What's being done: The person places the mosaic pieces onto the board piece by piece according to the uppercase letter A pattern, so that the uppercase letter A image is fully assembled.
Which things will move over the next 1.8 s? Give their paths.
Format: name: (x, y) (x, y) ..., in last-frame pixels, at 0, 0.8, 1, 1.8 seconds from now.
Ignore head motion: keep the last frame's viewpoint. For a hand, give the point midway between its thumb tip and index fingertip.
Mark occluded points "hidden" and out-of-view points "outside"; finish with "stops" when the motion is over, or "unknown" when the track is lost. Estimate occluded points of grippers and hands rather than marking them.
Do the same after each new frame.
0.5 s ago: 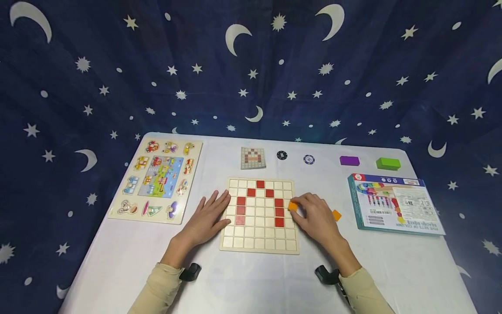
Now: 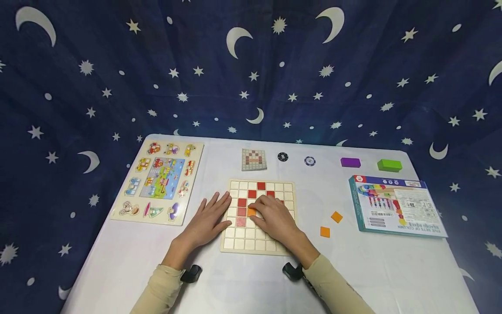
orange square mosaic tile: (325, 232) (326, 231) (323, 228) (262, 213)
right hand: (252, 213) (325, 232) (322, 229) (261, 214)

